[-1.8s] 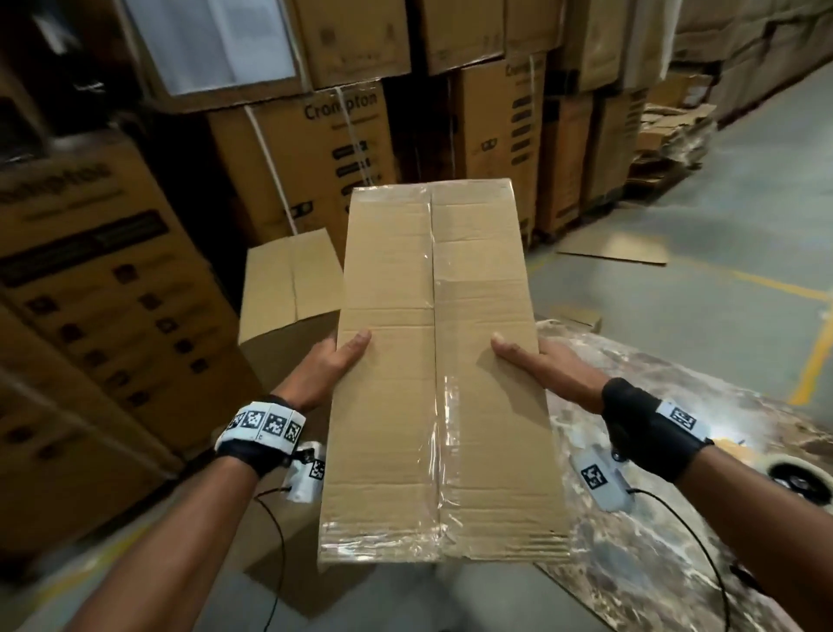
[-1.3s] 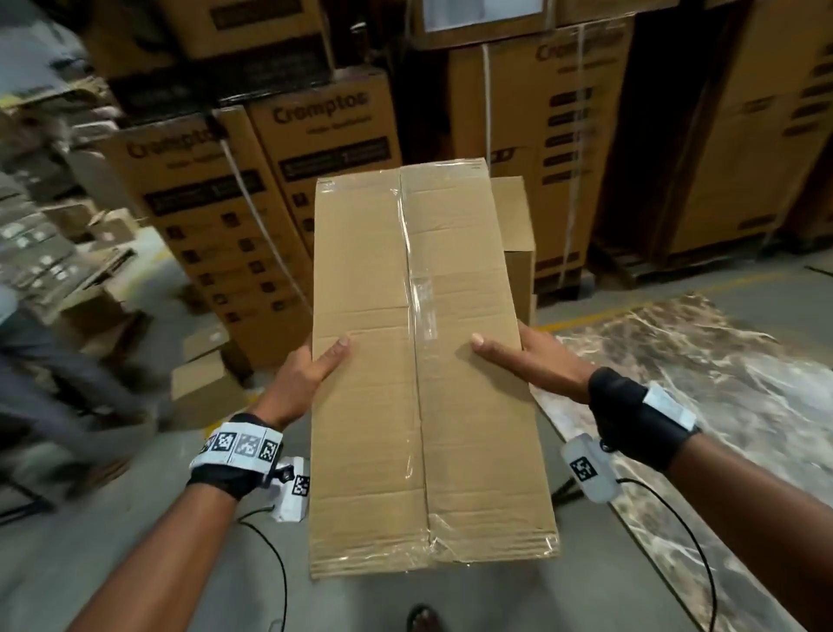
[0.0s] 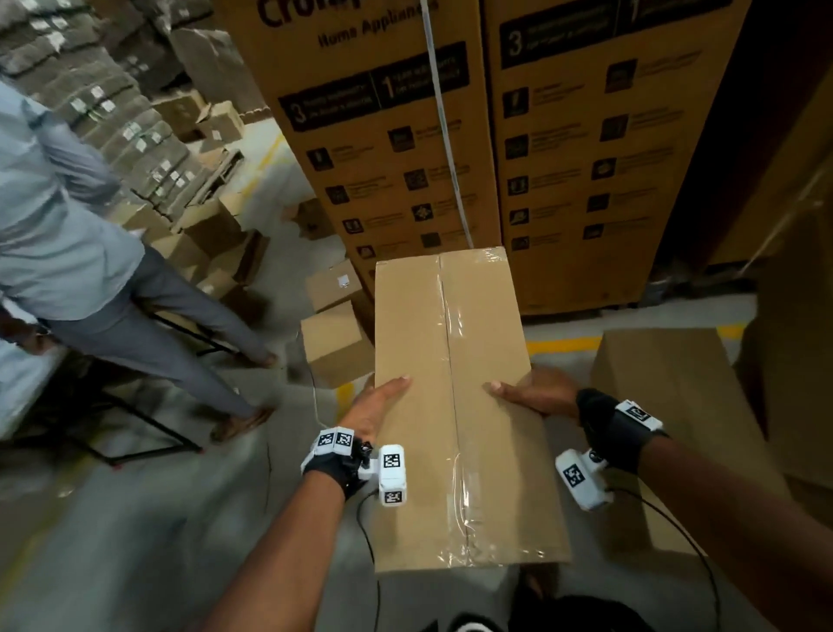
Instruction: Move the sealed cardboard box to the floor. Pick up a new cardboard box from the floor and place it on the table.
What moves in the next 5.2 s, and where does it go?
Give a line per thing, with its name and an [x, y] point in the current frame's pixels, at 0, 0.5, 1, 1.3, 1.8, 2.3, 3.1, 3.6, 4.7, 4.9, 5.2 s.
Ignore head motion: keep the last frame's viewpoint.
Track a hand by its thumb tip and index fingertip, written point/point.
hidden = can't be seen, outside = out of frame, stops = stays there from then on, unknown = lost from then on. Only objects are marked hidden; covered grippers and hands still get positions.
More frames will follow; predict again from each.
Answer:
taped brown cardboard box: [456, 407] [443, 363] [456, 387] [462, 389] [471, 392] stops
plain brown cardboard box: [683, 397] [683, 397] [683, 397] [683, 397] [683, 397] [683, 397] [668, 427] [677, 434] [659, 492] [655, 498] [653, 499]
left hand: [418, 376]/[408, 380] [416, 346]/[408, 343] [436, 374]/[430, 375] [445, 381]/[438, 379] [435, 382]/[435, 385] [478, 374]/[477, 381] [577, 420]/[577, 428] [637, 463]/[624, 472] [621, 442]/[601, 460] [619, 445]/[592, 452] [630, 454]/[609, 458]
right hand: [488, 382]/[498, 388] [463, 347]/[486, 353] [482, 391]/[492, 389] [486, 393]/[501, 385] [495, 412]/[500, 414] [526, 413]/[525, 409] [736, 471]/[731, 476] [765, 501]/[787, 514] [719, 488]/[744, 507] [709, 491]/[721, 500] [701, 489]/[692, 499]

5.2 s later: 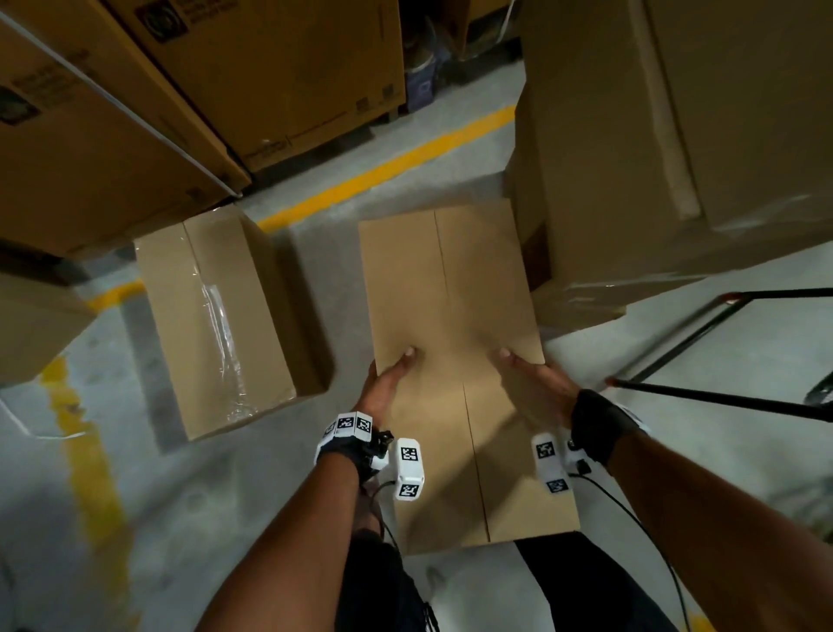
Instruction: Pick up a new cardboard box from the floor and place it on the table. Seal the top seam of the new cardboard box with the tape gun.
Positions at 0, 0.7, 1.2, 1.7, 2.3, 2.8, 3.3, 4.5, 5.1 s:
plain brown cardboard box: [459, 369] [457, 535] outside hidden hidden hidden hidden hidden hidden
left hand: [416, 346]/[401, 347] [406, 437]/[388, 403] outside unknown
right hand: [501, 355]/[495, 357] [550, 500]/[518, 473] outside unknown

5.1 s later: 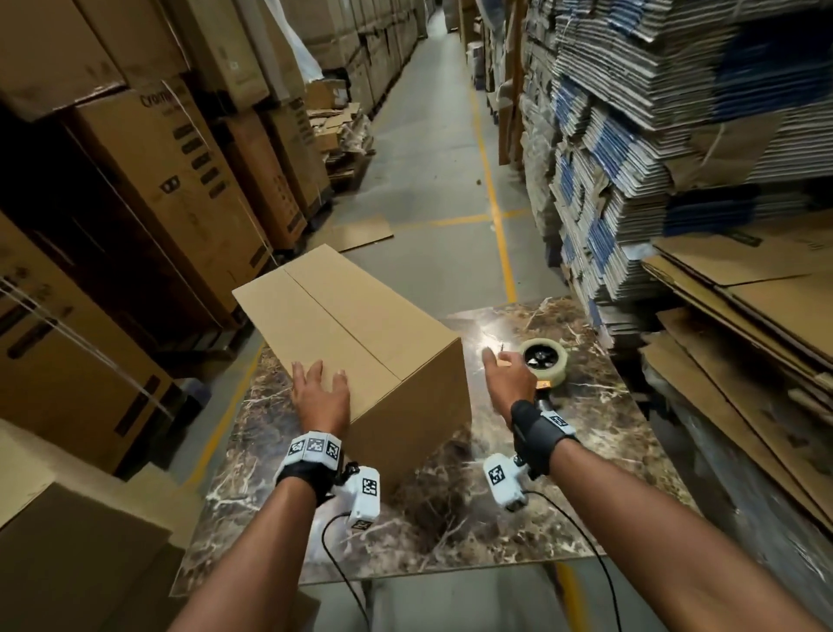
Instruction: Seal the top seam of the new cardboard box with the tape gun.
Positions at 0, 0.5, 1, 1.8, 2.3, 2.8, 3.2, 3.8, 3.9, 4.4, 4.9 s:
plain brown cardboard box: [362, 354] [365, 361] [359, 363] [353, 370] [356, 365] [383, 371] [398, 379] [404, 368] stops
orange tape gun with clear tape roll: [540, 369] [540, 375] [539, 382] [505, 291] [509, 306] [527, 294] [501, 268] [370, 240] [358, 245] [347, 236] [351, 227]
left hand: [340, 373]/[321, 362] [343, 374]/[322, 366] [349, 380]/[330, 372] [335, 375]/[325, 381] [340, 376]/[331, 357] [393, 382]/[373, 358] [417, 383]/[391, 357] [332, 310]/[340, 319] [314, 297]/[330, 303] [309, 255]/[322, 254] [298, 259]/[312, 256]

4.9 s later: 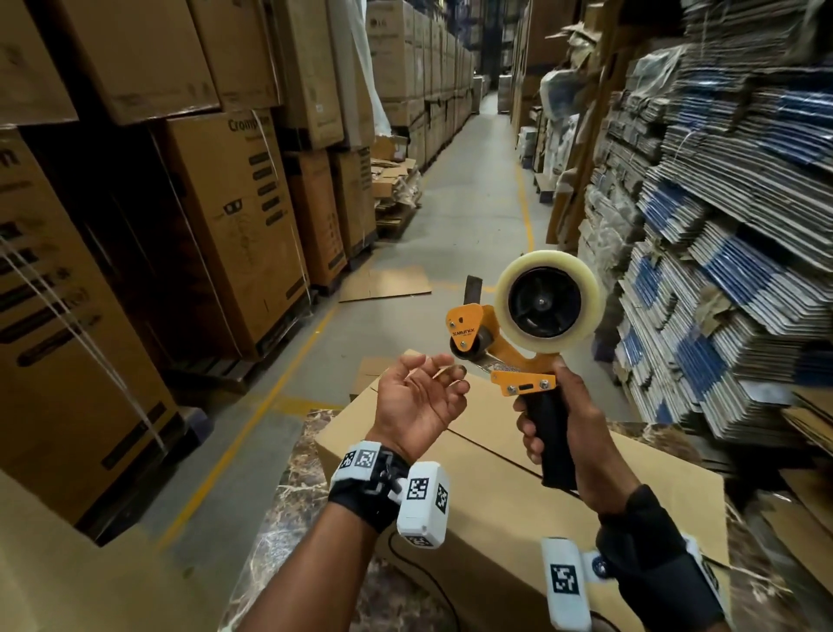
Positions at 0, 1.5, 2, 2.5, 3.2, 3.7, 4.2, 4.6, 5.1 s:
orange tape gun with clear tape roll: [526, 343] [444, 382] [443, 388] [435, 395] [435, 393] [433, 393] [500, 428] [501, 425] [506, 432]
left hand: [430, 359]/[453, 363] [367, 359]/[368, 352] [366, 368]/[362, 359] [378, 373]/[369, 369] [386, 377]/[377, 389] [384, 381]/[379, 394] [384, 384]/[377, 394] [401, 394]/[392, 382] [440, 442]/[433, 415]
right hand: [560, 358]/[515, 410] [476, 393]/[482, 441] [473, 399]/[483, 443] [466, 403]/[477, 443] [468, 402]/[478, 446] [467, 403]/[481, 449] [545, 437]/[559, 485] stops

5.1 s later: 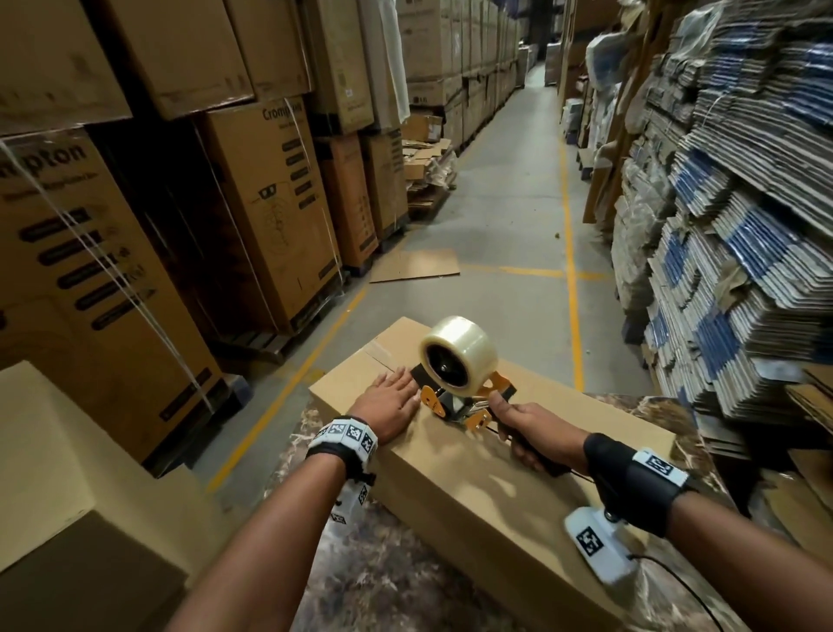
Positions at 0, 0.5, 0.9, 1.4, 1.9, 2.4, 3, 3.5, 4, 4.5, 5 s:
plain brown cardboard box: [482, 450] [486, 451] [488, 463] [497, 473] [496, 478] [494, 482] [496, 478] [499, 482] [506, 490] [500, 485] [502, 473]
orange tape gun with clear tape roll: [461, 381] [464, 382] [539, 418] [555, 427] [554, 418] [551, 418] [555, 427] [587, 443] [631, 463] [624, 459] [647, 463]
left hand: [417, 394]/[416, 373] [412, 392]/[413, 373] [417, 394]/[414, 367] [476, 428]/[458, 387] [496, 438]/[469, 386] [509, 455]/[468, 389] [482, 443]/[476, 410] [472, 437]/[475, 405] [532, 467]/[511, 420] [544, 478]/[529, 429] [538, 471]/[526, 424]
right hand: [490, 389]/[506, 434] [492, 388]/[511, 435] [585, 439]/[606, 482] [601, 446]/[618, 489] [599, 426]/[611, 481] [602, 424]/[610, 477] [604, 439]/[614, 491] [641, 459]/[659, 508] [698, 492]/[703, 530] [683, 476]/[695, 525] [721, 482]/[741, 536]

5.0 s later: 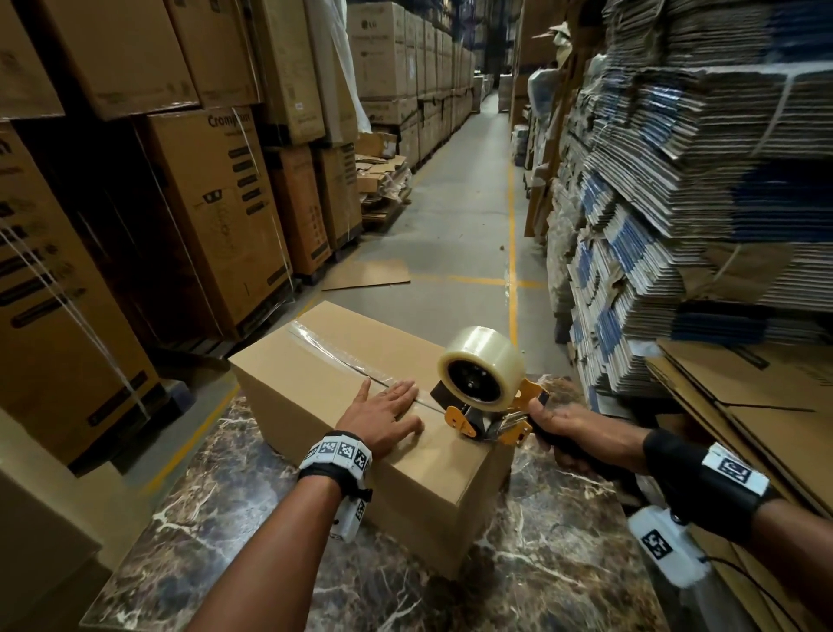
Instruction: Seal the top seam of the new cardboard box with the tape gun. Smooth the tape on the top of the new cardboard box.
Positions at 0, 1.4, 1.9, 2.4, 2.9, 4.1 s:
plain brown cardboard box: [377, 410] [371, 389] [376, 383] [381, 365] [380, 360] [355, 393]
orange tape gun with clear tape roll: [485, 394] [513, 403] [514, 412] [512, 407] [554, 415] [560, 449]
left hand: [420, 419]/[417, 384] [444, 436]/[444, 380] [449, 430]/[446, 376] [447, 408]/[442, 359] [445, 407]/[440, 357] [356, 467]/[381, 403]
right hand: [529, 400]/[550, 444] [554, 411]/[569, 459] [547, 429]/[548, 478] [536, 413]/[519, 461] [571, 428]/[531, 447] [455, 392]/[450, 382]

